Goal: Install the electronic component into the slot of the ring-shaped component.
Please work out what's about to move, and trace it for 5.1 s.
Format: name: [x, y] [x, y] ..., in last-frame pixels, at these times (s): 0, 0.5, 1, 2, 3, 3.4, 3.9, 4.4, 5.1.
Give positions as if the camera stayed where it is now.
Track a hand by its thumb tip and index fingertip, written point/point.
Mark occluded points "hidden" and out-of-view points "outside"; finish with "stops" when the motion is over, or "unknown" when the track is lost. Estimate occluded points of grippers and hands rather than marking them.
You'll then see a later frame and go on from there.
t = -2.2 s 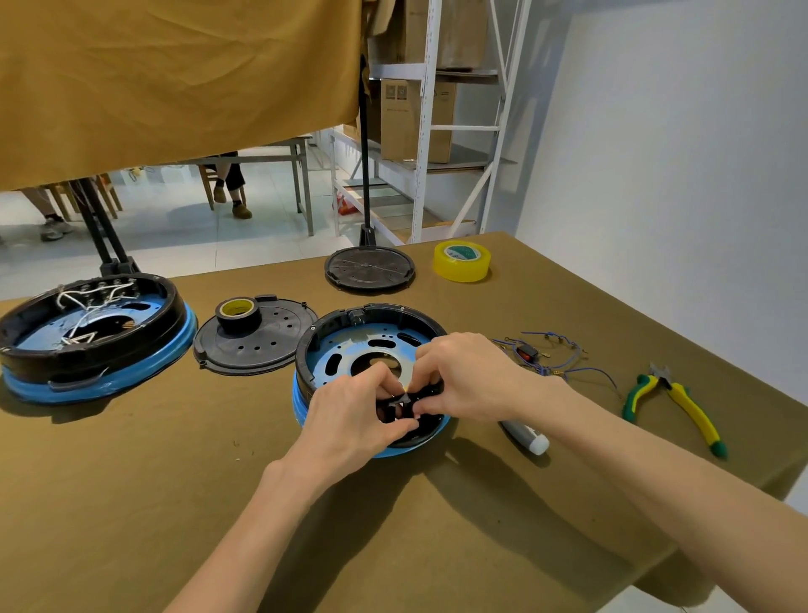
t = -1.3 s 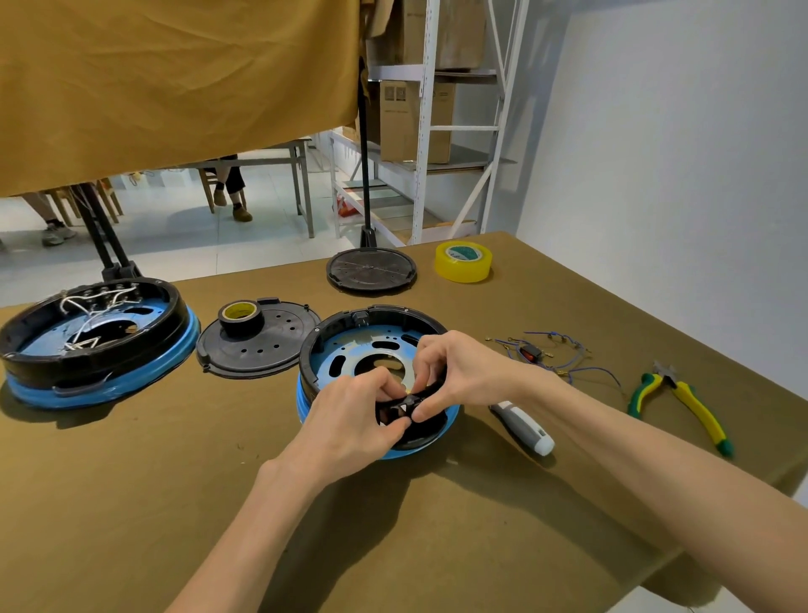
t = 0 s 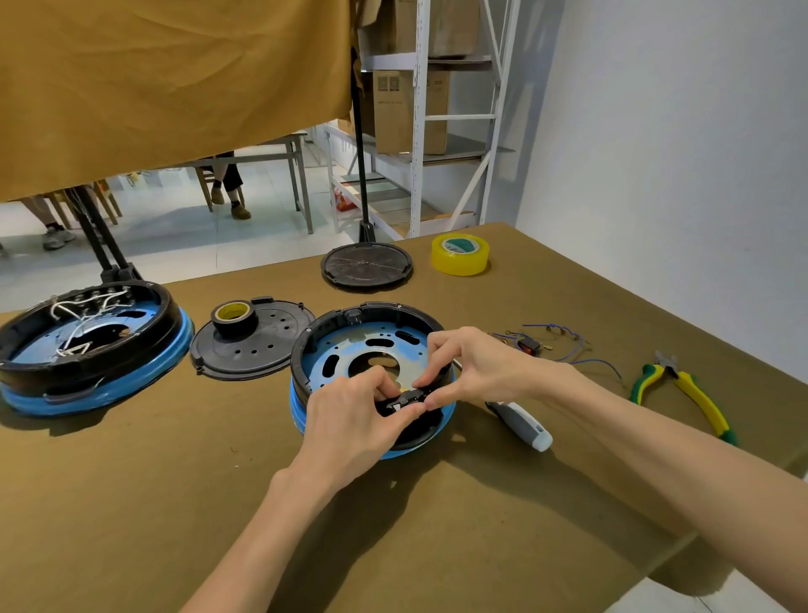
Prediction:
small black and red rocker switch: [528, 345] [528, 345] [536, 346] [410, 402] [408, 403] [413, 408] [410, 418] [410, 413] [409, 412]
left hand: [424, 401]/[395, 399] [424, 402]/[399, 403] [428, 396]/[402, 387] [386, 407]/[395, 391] [399, 400]/[415, 372] [406, 415]/[414, 395] [410, 421]/[392, 394] [408, 418]/[396, 386] [409, 408]/[396, 373]
right hand: [421, 400]/[412, 388] [422, 401]/[414, 388] [527, 344]/[542, 344] [414, 411]/[407, 390] [418, 418]/[416, 397] [412, 428]/[410, 413] [404, 434]/[406, 427] [413, 429]/[408, 421] [410, 423]/[403, 412]

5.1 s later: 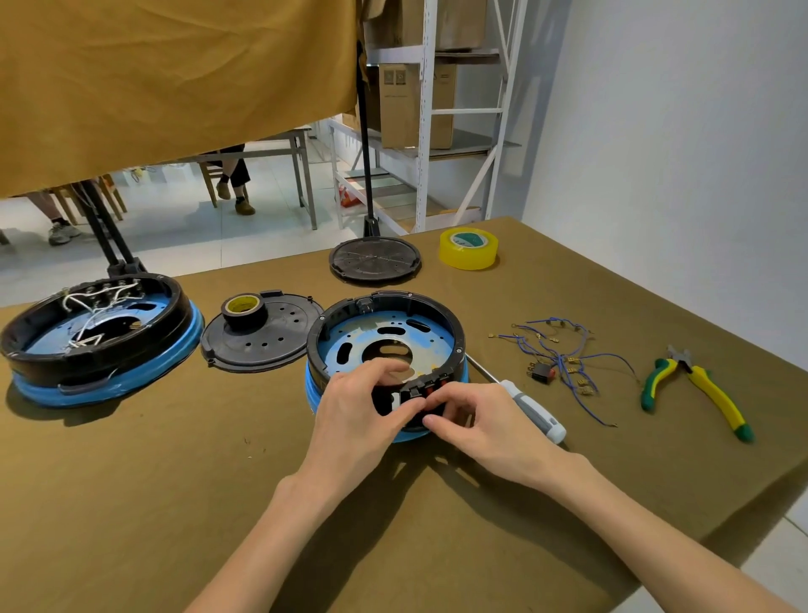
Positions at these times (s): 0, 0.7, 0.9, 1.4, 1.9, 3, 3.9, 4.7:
small black and red rocker switch: [424, 403] [415, 392] [416, 391] [409, 395] [408, 395] [412, 395] [425, 397] [421, 400]
left hand: [423, 400]/[410, 365] [419, 391]/[414, 372] [418, 390]/[413, 371] [414, 404]/[406, 364] [415, 398]/[397, 370] [408, 396]/[400, 385] [417, 397]/[393, 399] [414, 401]/[387, 407]
right hand: [424, 415]/[416, 404] [418, 404]/[416, 384] [418, 401]/[418, 382] [411, 394]/[409, 381] [411, 400]/[405, 379] [417, 393]/[410, 364] [441, 389]/[435, 370] [422, 401]/[447, 378]

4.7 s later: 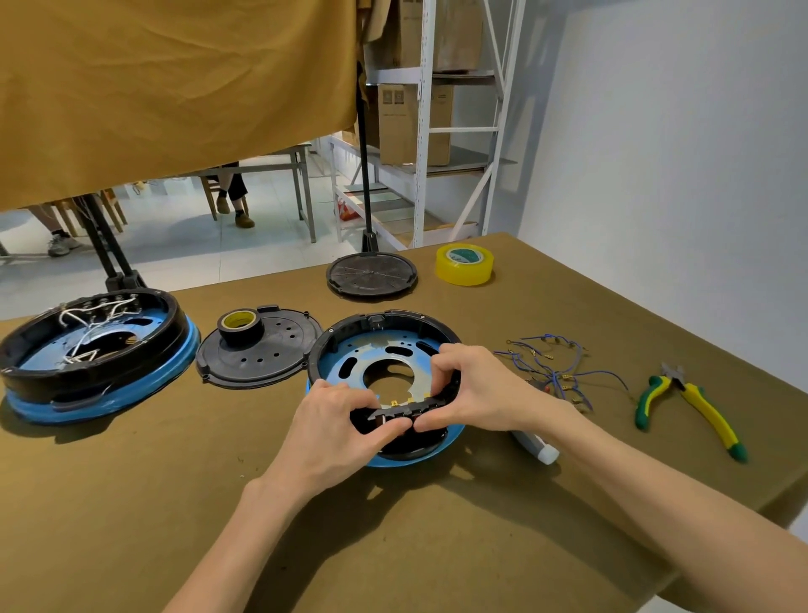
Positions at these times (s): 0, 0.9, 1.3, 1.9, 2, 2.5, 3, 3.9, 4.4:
small black and red rocker switch: [538, 390] [538, 390] [538, 390] [538, 390] [538, 390] [542, 388] [428, 390] [369, 434] [378, 449]
left hand: [407, 420]/[380, 425] [409, 421]/[377, 426] [415, 421]/[378, 428] [408, 420]/[382, 426] [410, 419]/[381, 428] [420, 409]/[394, 416] [408, 407]/[413, 380] [367, 436]/[370, 410] [370, 447]/[363, 411]
right hand: [416, 419]/[440, 396] [428, 413]/[437, 399] [429, 416]/[439, 398] [417, 425]/[442, 402] [417, 427]/[438, 403] [530, 382]/[544, 381] [442, 378]/[430, 374] [383, 432]/[380, 420] [391, 434]/[379, 429]

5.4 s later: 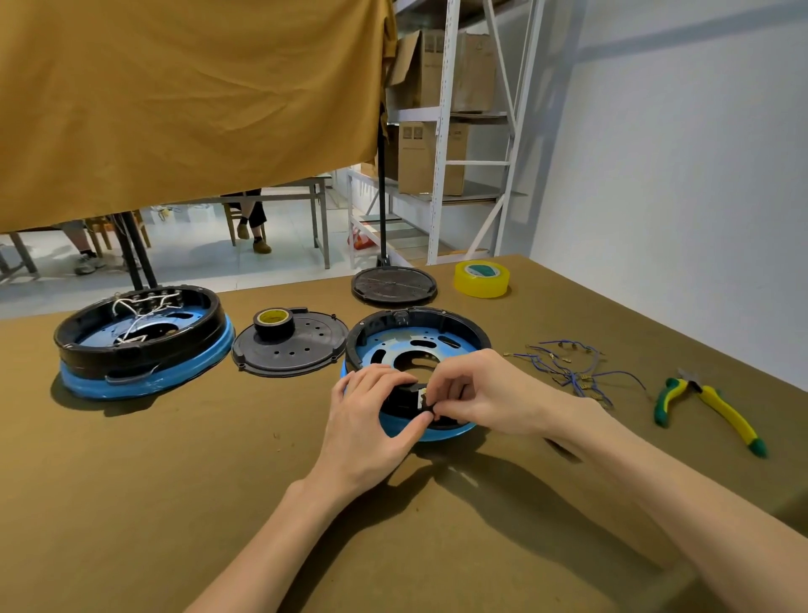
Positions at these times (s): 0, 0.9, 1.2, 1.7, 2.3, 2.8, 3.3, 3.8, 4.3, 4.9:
small black and red rocker switch: hidden hidden hidden hidden hidden hidden hidden [439, 410] [420, 413] [421, 418]
small black and red rocker switch: [431, 408] [430, 405] [425, 403] [421, 394] [412, 397] [420, 398] [423, 402] [407, 404] [406, 411] [407, 416]
left hand: [428, 413]/[415, 376] [417, 406]/[414, 376] [430, 415]/[416, 375] [422, 402]/[407, 360] [401, 399]/[404, 366] [410, 394]/[401, 383] [422, 402]/[394, 392] [437, 401]/[394, 392] [409, 403]/[391, 391] [408, 411]/[391, 397]
right hand: [439, 403]/[428, 401] [432, 407]/[431, 396] [426, 405]/[425, 403] [422, 390]/[426, 373] [411, 399]/[435, 384] [425, 394]/[448, 386] [434, 401]/[453, 390] [448, 396]/[458, 389] [430, 408]/[467, 390] [435, 409]/[469, 396]

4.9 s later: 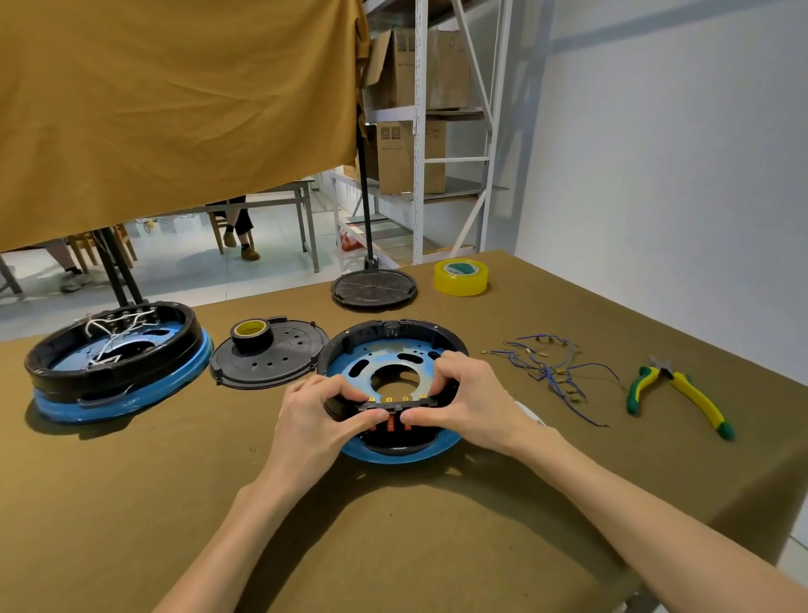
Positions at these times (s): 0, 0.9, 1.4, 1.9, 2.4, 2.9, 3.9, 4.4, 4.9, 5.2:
black and blue ring-shaped housing: [394, 389] [400, 392] [399, 393] [396, 391] [396, 391] [399, 392] [399, 439] [408, 452] stops
small black and red rocker switch: [390, 423] [395, 418] [396, 420] [396, 424] [396, 424] [396, 426] [466, 468] [494, 464] hidden hidden
small black and red rocker switch: [372, 423] [376, 420] [377, 422] [377, 424] [378, 425] [378, 427] [451, 480] [485, 479] [490, 482] [492, 482]
short blue wire with brass terminals: hidden [545, 376] [495, 350] [432, 362] [421, 369] [436, 352] [433, 360] [373, 381] [357, 392] [358, 389]
left hand: [378, 417]/[362, 404] [415, 417]/[372, 405] [413, 419]/[373, 408] [404, 366]/[411, 355] [416, 372]/[414, 340] [362, 381]/[364, 352] [345, 364]/[338, 347] [332, 370]/[343, 363] stops
right hand: [404, 414]/[438, 399] [551, 376]/[554, 376] [509, 356]/[509, 355] [456, 372]/[456, 363] [424, 373]/[416, 368] [443, 352]/[433, 360] [437, 361]/[433, 370] [380, 383]/[377, 394] [357, 386]/[359, 396] [359, 387]/[360, 396]

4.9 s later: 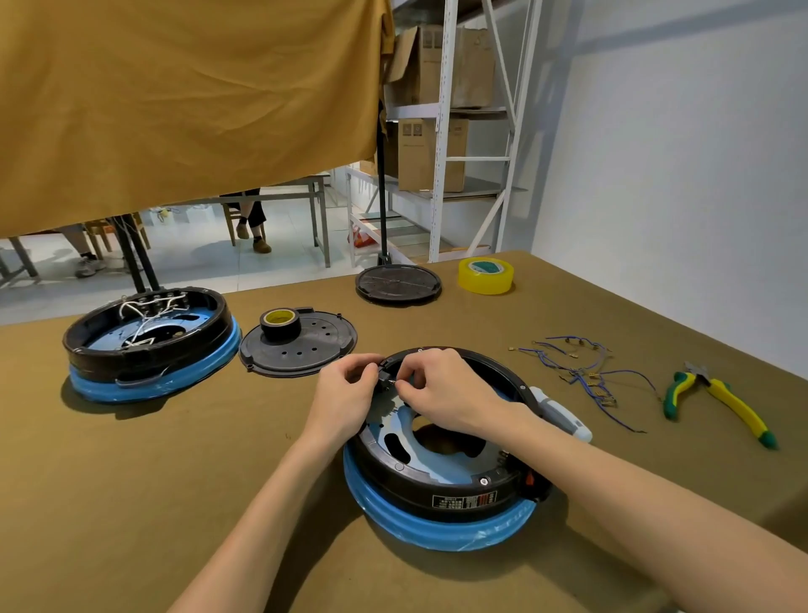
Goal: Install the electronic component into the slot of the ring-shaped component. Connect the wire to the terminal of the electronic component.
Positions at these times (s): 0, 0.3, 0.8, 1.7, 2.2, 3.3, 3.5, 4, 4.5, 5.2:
black and blue ring-shaped housing: [442, 446] [443, 447] [442, 446] [442, 445] [442, 445] [441, 434] [442, 437] [440, 416] stops
short blue wire with brass terminals: [395, 383] [397, 381] [395, 382] [397, 382] [395, 382] [388, 378] [388, 384] [382, 385] [406, 381] [422, 383]
left hand: [368, 362]/[379, 353] [370, 362]/[379, 353] [369, 361]/[379, 350] [369, 361]/[377, 350] [368, 361]/[378, 351] [366, 360]/[375, 349] [364, 361]/[370, 346] [360, 364]/[360, 365] [359, 364]/[363, 356] [357, 359]/[366, 350]
right hand: [396, 378]/[398, 387] [398, 378]/[398, 388] [395, 379]/[392, 387] [397, 378]/[393, 386] [396, 376]/[399, 386] [392, 372]/[395, 381] [392, 376]/[397, 383] [386, 378]/[390, 388] [402, 357]/[404, 361] [518, 298]/[513, 301]

